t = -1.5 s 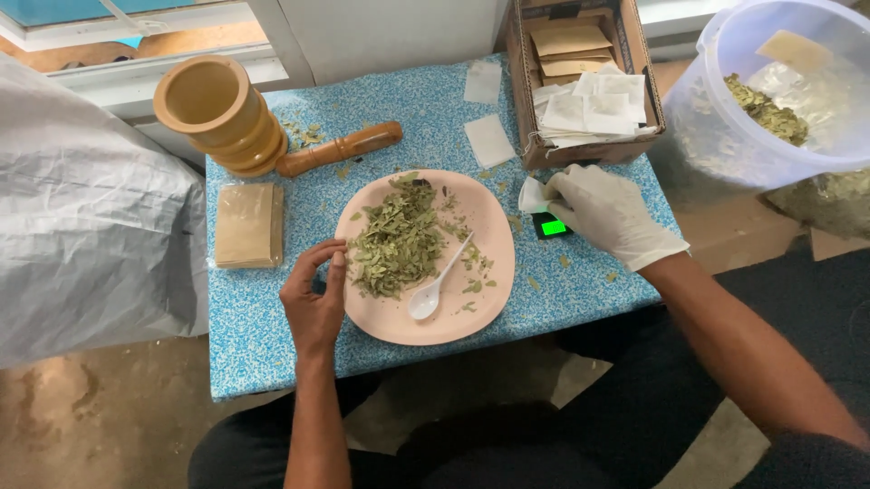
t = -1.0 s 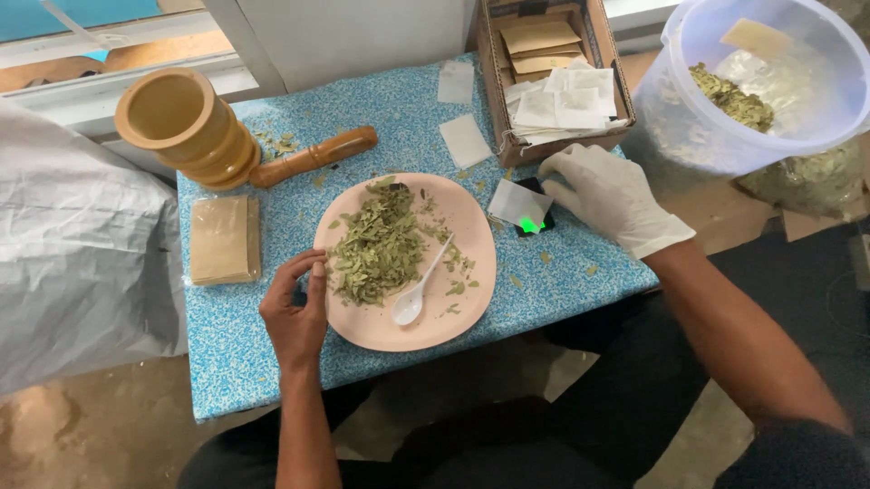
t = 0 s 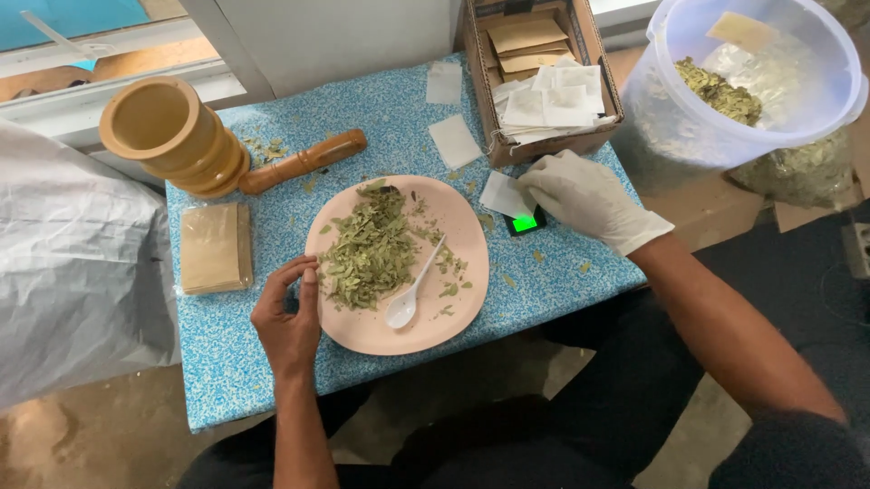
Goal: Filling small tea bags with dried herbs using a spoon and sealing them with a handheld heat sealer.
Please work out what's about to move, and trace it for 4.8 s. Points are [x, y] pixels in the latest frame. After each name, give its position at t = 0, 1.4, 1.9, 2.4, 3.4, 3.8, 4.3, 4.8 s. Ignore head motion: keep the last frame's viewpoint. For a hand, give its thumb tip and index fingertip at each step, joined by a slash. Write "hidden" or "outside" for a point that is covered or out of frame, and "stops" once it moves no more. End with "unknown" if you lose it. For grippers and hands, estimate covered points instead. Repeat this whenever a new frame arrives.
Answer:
white tea bag: [507, 196] [509, 195] [501, 193] [502, 185] [367, 246] [355, 252] [378, 248] [389, 265]
left hand: [309, 268]/[316, 264] [299, 268]/[310, 264] [302, 267]/[311, 263] [300, 270]/[310, 264] [377, 260]/[369, 248] [360, 267]/[349, 261] [402, 275]/[366, 245] [389, 268]/[391, 255]
right hand: [531, 193]/[525, 189] [534, 185]/[541, 177] [515, 200]/[525, 186] [515, 188]/[524, 187] [387, 242]/[393, 193] [409, 203]/[398, 168] [391, 245]/[364, 208] [407, 253]/[384, 200]

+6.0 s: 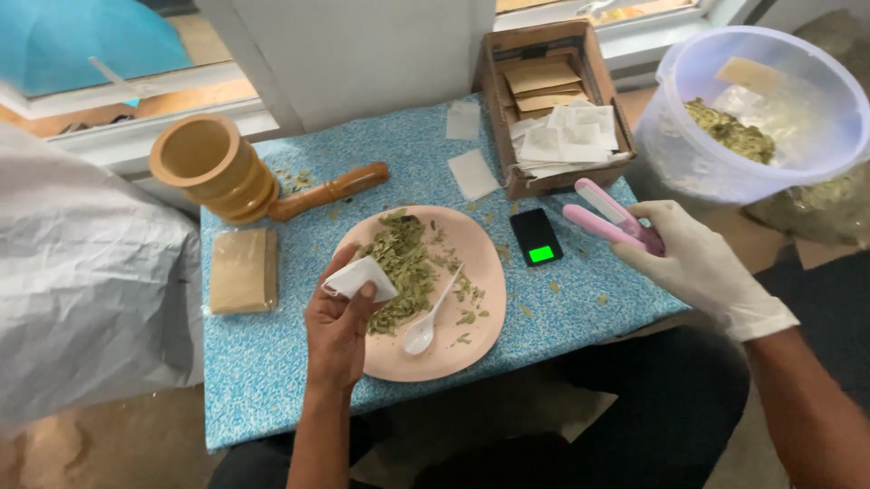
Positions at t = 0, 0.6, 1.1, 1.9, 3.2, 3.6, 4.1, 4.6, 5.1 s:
white tea bag: [362, 281] [386, 285] [416, 302] [413, 304] [410, 300] [412, 312] [403, 332] [400, 285] [400, 292]
pink handheld heat sealer: [618, 225] [436, 275] [427, 279] [420, 280] [427, 275] [437, 291] [421, 310] [424, 263] [421, 264]
left hand: [369, 288]/[354, 250] [399, 301]/[370, 249] [408, 299]/[402, 265] [403, 300]/[399, 265] [391, 294]/[398, 275] [370, 291]/[379, 274] [393, 293]/[406, 277] [358, 292]/[364, 262] [393, 295]/[398, 280]
right hand: [618, 246]/[624, 221] [432, 300]/[424, 257] [428, 289]/[432, 275] [424, 289]/[424, 276] [424, 288]/[410, 258] [438, 300]/[427, 273] [421, 319]/[406, 301] [421, 275]/[410, 257] [419, 278]/[408, 256]

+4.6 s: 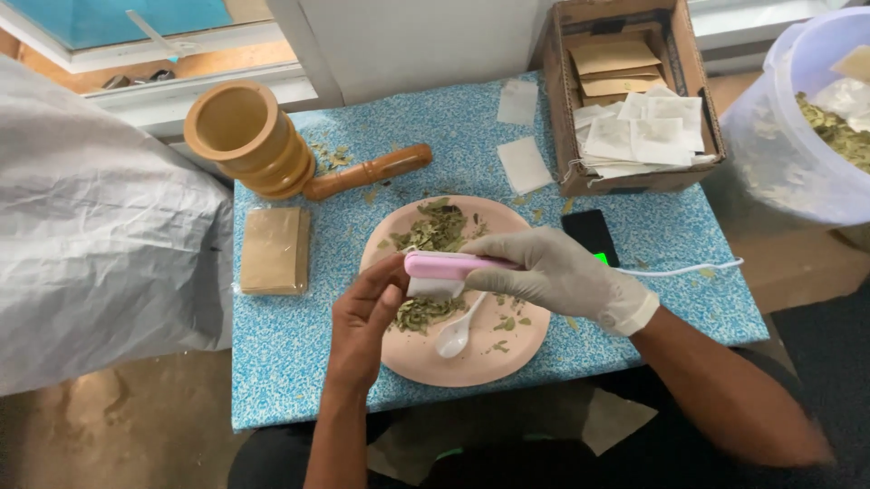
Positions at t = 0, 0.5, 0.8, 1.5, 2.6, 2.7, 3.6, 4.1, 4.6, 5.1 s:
left hand: [391, 290]/[398, 256] [428, 297]/[434, 279] [410, 282]/[429, 268] [449, 297]/[445, 277] [444, 294]/[442, 274] [441, 290]/[440, 271] stops
right hand: [462, 281]/[450, 258] [460, 284]/[447, 257] [460, 275]/[450, 245] [465, 268]/[458, 235] [467, 274]/[450, 233] [464, 277]/[449, 236] [466, 274]/[450, 235] [462, 275]/[447, 234] [462, 276]/[449, 236] [461, 281]/[449, 252]

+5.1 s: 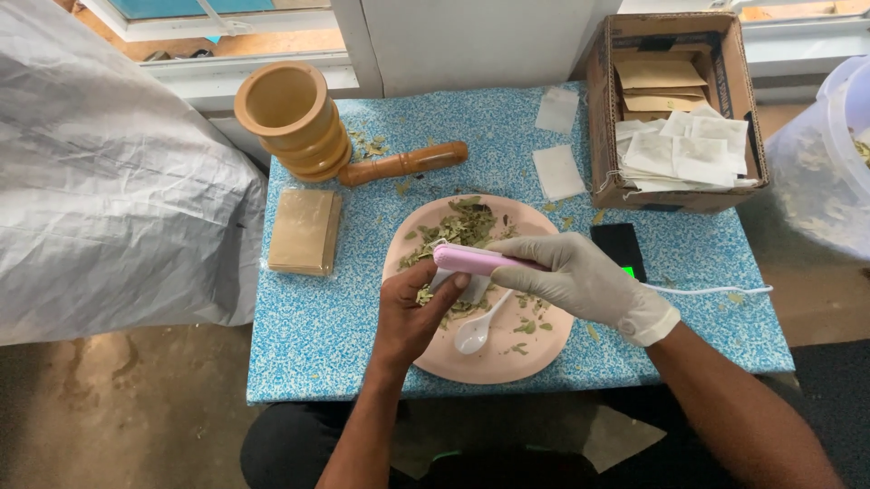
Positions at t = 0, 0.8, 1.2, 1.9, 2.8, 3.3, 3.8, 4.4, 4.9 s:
white tea bag: [461, 285] [463, 282] [463, 282] [464, 284] [462, 284] [462, 284] [465, 286] [456, 266] [453, 269]
pink handheld heat sealer: [492, 262] [493, 261] [493, 261] [497, 260] [498, 259] [495, 259] [503, 262] [645, 249] [714, 262]
left hand: [471, 280]/[468, 271] [469, 279]/[467, 272] [468, 280]/[467, 273] [471, 279]/[468, 276] [472, 278]/[470, 273] [469, 277]/[469, 274] [470, 280]/[470, 276] [455, 274]/[460, 260] [452, 276]/[457, 263]
right hand: [492, 279]/[481, 250] [497, 268]/[480, 255] [497, 267]/[479, 253] [489, 276]/[479, 248] [493, 275]/[482, 243] [490, 278]/[480, 245] [494, 281]/[485, 248] [635, 260]/[622, 218] [705, 275]/[720, 247]

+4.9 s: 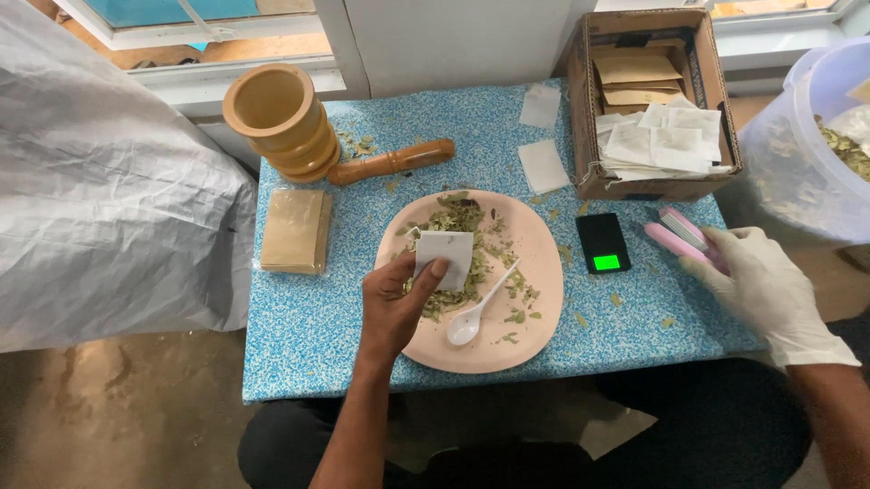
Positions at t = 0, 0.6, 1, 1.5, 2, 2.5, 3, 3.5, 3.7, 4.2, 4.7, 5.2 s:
white tea bag: [443, 259] [442, 260] [446, 263] [469, 282] [464, 273] [583, 152] [620, 142] [613, 132] [616, 134] [623, 138] stops
left hand: [443, 267]/[447, 255] [440, 269]/[446, 258] [444, 273]/[449, 258] [470, 301]/[477, 286] [465, 284]/[471, 278] [435, 259]/[447, 251] [422, 253]/[436, 244] [411, 254]/[425, 245] [409, 250]/[417, 243] [392, 247]/[400, 237] stops
right hand: [687, 260]/[702, 233] [676, 264]/[705, 256] [674, 235]/[675, 217] [454, 303]/[417, 260] [459, 279]/[446, 267] [609, 135]/[597, 127] [608, 167]/[610, 157] [596, 159]/[608, 136] [567, 160]/[570, 142] [549, 181]/[547, 174] [546, 180]/[547, 179] [541, 161]/[527, 147]

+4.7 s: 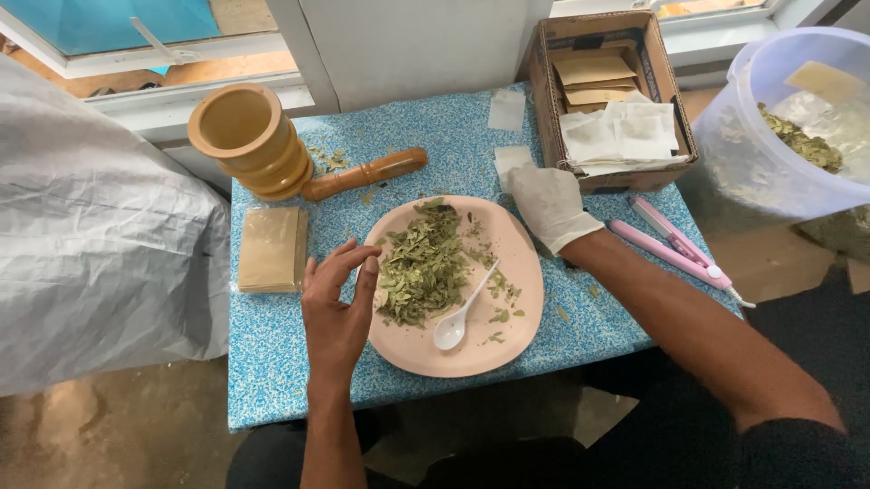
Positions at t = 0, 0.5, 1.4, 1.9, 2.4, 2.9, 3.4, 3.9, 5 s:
white tea bag: [514, 164] [499, 163] [433, 280] [427, 278] [435, 298] [426, 281] [422, 285] [411, 280] [376, 273]
white plastic spoon: [461, 314] [461, 314] [461, 314] [461, 314] [461, 314] [461, 314] [461, 314] [461, 314] [488, 309]
left hand: [371, 257]/[380, 248] [373, 257]/[381, 246] [420, 289]/[419, 280] [437, 298]/[412, 257] [430, 289]/[428, 287] [417, 281]/[422, 276] [441, 309]/[421, 262] [428, 301]/[411, 264] [391, 287]/[372, 255]
right hand: [517, 181]/[518, 181] [509, 163]/[494, 150] [448, 256]/[439, 248] [452, 279]/[445, 277] [446, 274]/[448, 292] [448, 281]/[437, 247] [449, 279]/[440, 272] [459, 270]/[446, 250] [511, 284]/[523, 282]

